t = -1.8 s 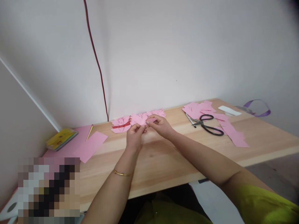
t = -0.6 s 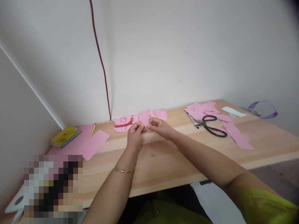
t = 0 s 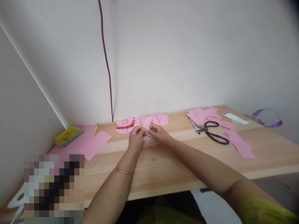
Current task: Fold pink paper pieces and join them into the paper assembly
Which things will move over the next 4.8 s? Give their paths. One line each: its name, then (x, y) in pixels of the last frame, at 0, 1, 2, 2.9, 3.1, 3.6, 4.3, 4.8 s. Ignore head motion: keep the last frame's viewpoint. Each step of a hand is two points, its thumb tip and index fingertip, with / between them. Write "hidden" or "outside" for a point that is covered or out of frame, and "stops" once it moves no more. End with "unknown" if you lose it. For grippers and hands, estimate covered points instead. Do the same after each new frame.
folded pink paper piece: (147, 126) (146, 129) (149, 129) (148, 133) (149, 134) (147, 131) (151, 135) (149, 126)
right hand: (147, 131)/(151, 133) (147, 131)/(151, 134) (148, 129)/(148, 127) (150, 130)/(150, 131) (150, 131)/(150, 131) (153, 123)/(149, 126) (152, 128)/(151, 131) (152, 127)/(152, 126)

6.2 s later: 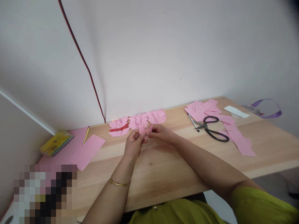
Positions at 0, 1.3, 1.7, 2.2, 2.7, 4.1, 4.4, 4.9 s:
left hand: (146, 133)/(144, 133) (146, 134)/(143, 131) (145, 136)/(146, 139) stops

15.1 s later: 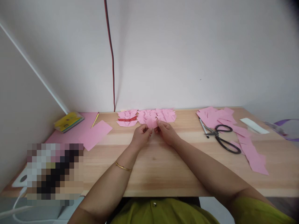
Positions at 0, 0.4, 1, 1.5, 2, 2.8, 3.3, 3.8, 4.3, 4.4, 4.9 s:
left hand: (152, 129)/(150, 133) (154, 131)/(151, 134) (154, 131)/(151, 135) (153, 131)/(150, 134) (154, 130)/(151, 134) (155, 131)/(157, 130) (155, 131)/(157, 130) (155, 131)/(152, 135) stops
right hand: (158, 122)/(156, 130) (161, 119)/(157, 130) (155, 125)/(157, 131) (154, 126)/(156, 131) (153, 127)/(155, 130) (153, 128)/(154, 130) (153, 128)/(154, 131) (154, 127)/(156, 130) stops

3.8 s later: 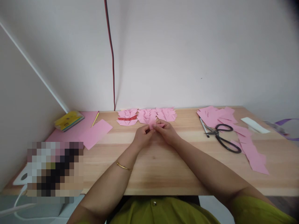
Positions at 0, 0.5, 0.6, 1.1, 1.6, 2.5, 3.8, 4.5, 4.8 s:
left hand: (155, 130)/(152, 134) (155, 129)/(150, 134) (154, 129)/(150, 134) (153, 128)/(151, 133) (155, 129)/(153, 132) (150, 124)/(150, 131) (151, 127)/(150, 131) stops

